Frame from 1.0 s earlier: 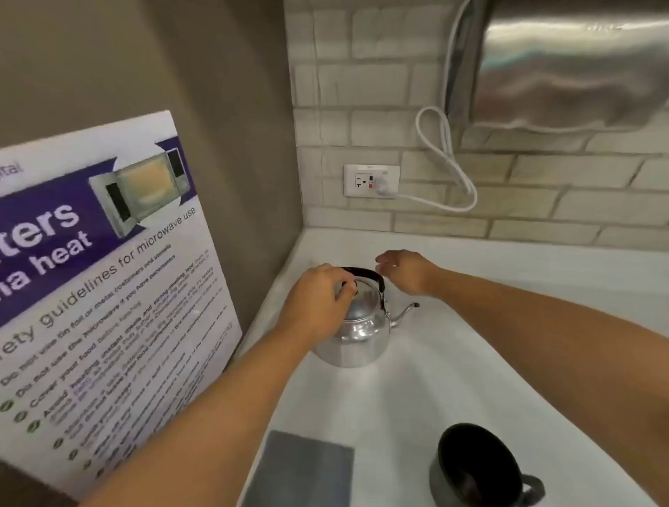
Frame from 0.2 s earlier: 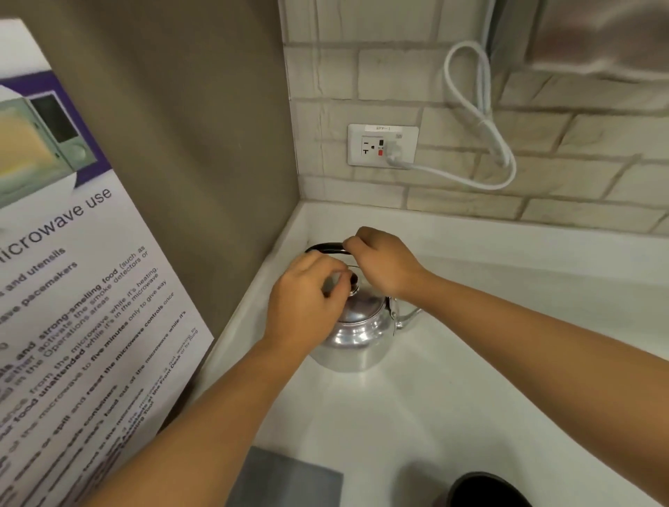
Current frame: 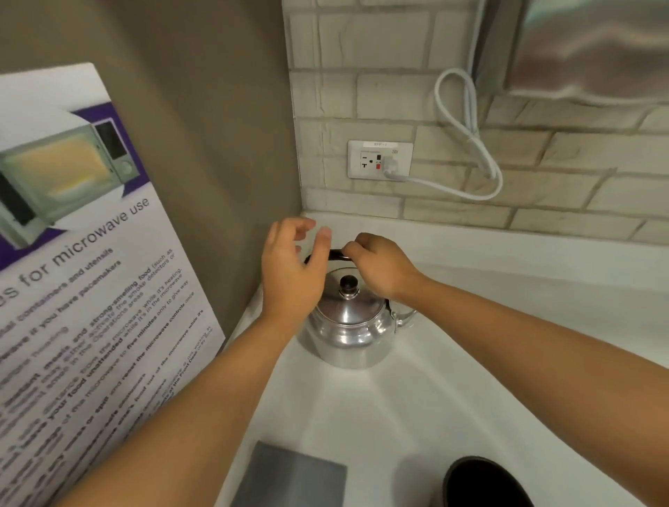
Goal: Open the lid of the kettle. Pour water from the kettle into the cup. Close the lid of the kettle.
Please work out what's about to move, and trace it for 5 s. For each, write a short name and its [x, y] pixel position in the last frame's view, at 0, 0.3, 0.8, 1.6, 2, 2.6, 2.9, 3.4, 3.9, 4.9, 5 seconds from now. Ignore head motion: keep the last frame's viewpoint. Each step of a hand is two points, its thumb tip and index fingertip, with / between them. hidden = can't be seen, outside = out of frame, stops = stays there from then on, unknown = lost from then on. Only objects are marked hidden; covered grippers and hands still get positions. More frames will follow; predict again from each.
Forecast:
silver kettle with black handle: [350, 320] [343, 307] [305, 405] [332, 496] [339, 475] [333, 484] [329, 475] [338, 486] outside [346, 356] [344, 341]
left hand: [325, 229]/[320, 231] [311, 201]/[314, 240] [262, 287]/[249, 330] [375, 362]/[350, 409] [437, 373]/[405, 405] [473, 351]/[432, 387] [483, 340]/[444, 374] [466, 343]/[428, 373] [403, 334]/[378, 370] [322, 252]/[313, 270] [321, 248]/[313, 265]
right hand: [347, 244]/[357, 263] [340, 213]/[352, 236] [539, 426]/[515, 430] outside outside [549, 503]/outside [548, 503]/outside [548, 502]/outside [552, 506]/outside [371, 247]/[390, 276] [361, 250]/[383, 269]

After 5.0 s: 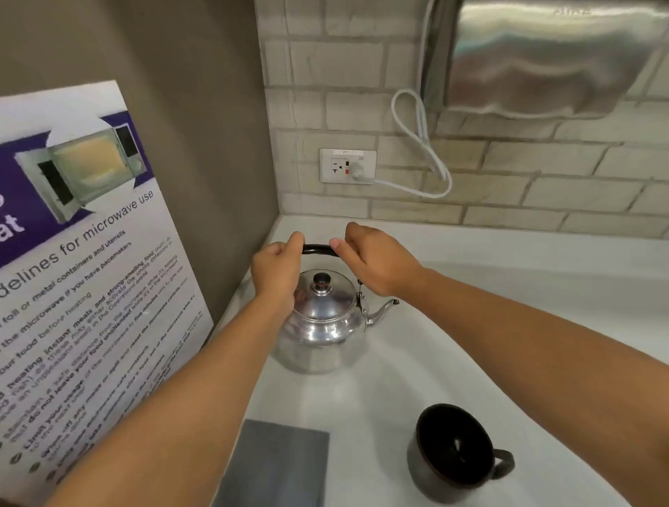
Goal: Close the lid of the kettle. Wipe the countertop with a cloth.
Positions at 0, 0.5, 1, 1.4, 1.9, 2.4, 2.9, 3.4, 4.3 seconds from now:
silver kettle with black handle: [322, 320] [320, 301] [319, 309] stops
folded gray cloth: [278, 468] [278, 468] [278, 468] [278, 468] [283, 481] [358, 398] [315, 424] outside [508, 409]
left hand: [299, 240]/[293, 255] [298, 221]/[301, 245] [302, 244]/[300, 262] [301, 242]/[285, 254] [289, 492]/[277, 438] [392, 426]/[382, 383] [349, 450]/[332, 404] outside [378, 464]/[361, 418]
right hand: [334, 238]/[354, 255] [328, 231]/[341, 250] [342, 254]/[337, 252] [345, 236]/[354, 252] [519, 377]/[507, 391] outside/[506, 460] outside/[506, 459] outside [505, 429]/[493, 386]

